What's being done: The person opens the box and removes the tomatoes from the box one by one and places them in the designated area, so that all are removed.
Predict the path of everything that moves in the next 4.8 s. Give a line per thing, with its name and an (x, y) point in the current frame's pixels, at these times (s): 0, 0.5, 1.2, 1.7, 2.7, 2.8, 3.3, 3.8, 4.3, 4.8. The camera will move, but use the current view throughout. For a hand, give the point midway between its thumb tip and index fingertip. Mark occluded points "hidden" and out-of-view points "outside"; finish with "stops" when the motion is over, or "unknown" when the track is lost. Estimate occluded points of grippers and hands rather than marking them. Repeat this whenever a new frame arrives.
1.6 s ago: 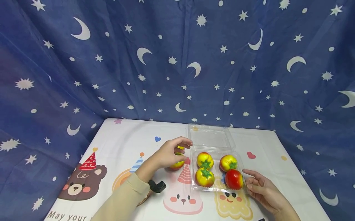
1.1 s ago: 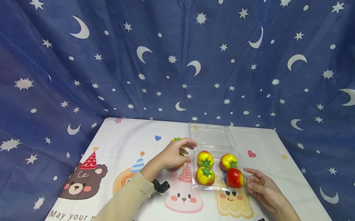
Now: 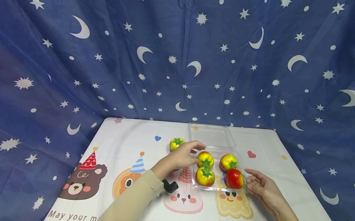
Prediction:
yellow-red tomato with green stem: (205, 160) (205, 160) (210, 161) (210, 161) (211, 161) (212, 161) (212, 160) (211, 156) (210, 154) (208, 151)
left hand: (202, 154) (204, 155) (206, 156) (207, 156) (209, 157) (209, 157) (209, 155) (208, 152) (207, 152) (205, 148)

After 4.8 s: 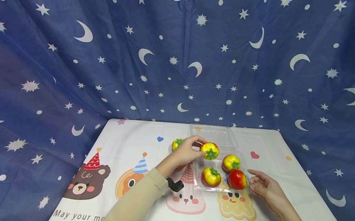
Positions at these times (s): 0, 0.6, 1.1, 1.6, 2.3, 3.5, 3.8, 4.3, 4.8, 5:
yellow-red tomato with green stem: (210, 151) (206, 148) (203, 144) (197, 141) (185, 134) (166, 136) (165, 138) (164, 139) (164, 142) (165, 142)
left hand: (206, 149) (203, 145) (199, 142) (194, 138) (180, 133) (162, 135) (161, 136) (159, 138) stops

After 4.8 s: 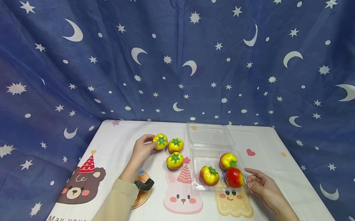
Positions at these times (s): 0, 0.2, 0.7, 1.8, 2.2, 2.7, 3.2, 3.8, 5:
left hand: (156, 139) (156, 140) (157, 141) (154, 140) (156, 142) (157, 143) (156, 142) (152, 139) (166, 136)

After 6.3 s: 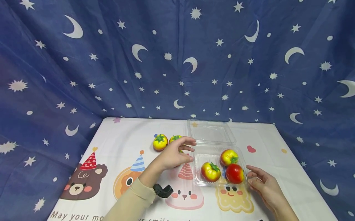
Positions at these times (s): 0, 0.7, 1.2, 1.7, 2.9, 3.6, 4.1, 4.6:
left hand: (194, 150) (205, 156) (210, 158) (213, 161) (210, 166) (212, 169) stops

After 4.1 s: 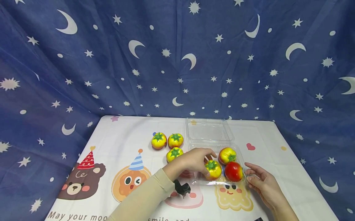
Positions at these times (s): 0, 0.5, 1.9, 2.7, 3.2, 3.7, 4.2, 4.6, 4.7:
yellow-red tomato with green stem: (213, 169) (213, 167) (212, 162) (206, 158) (202, 156) (191, 150) (183, 151) (173, 150) (171, 150)
left hand: (212, 167) (213, 167) (213, 162) (207, 157) (204, 155) (193, 151) (185, 150) (175, 150) (172, 149)

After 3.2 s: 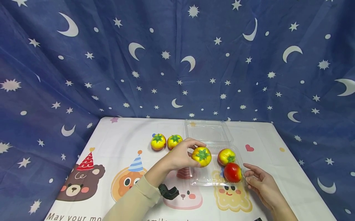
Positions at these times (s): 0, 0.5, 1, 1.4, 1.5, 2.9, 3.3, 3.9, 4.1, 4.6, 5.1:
yellow-red tomato with green stem: (201, 157) (190, 151) (182, 151) (172, 151) (170, 151) (156, 154) stops
left hand: (203, 156) (192, 151) (184, 151) (174, 151) (172, 150) (158, 153) stops

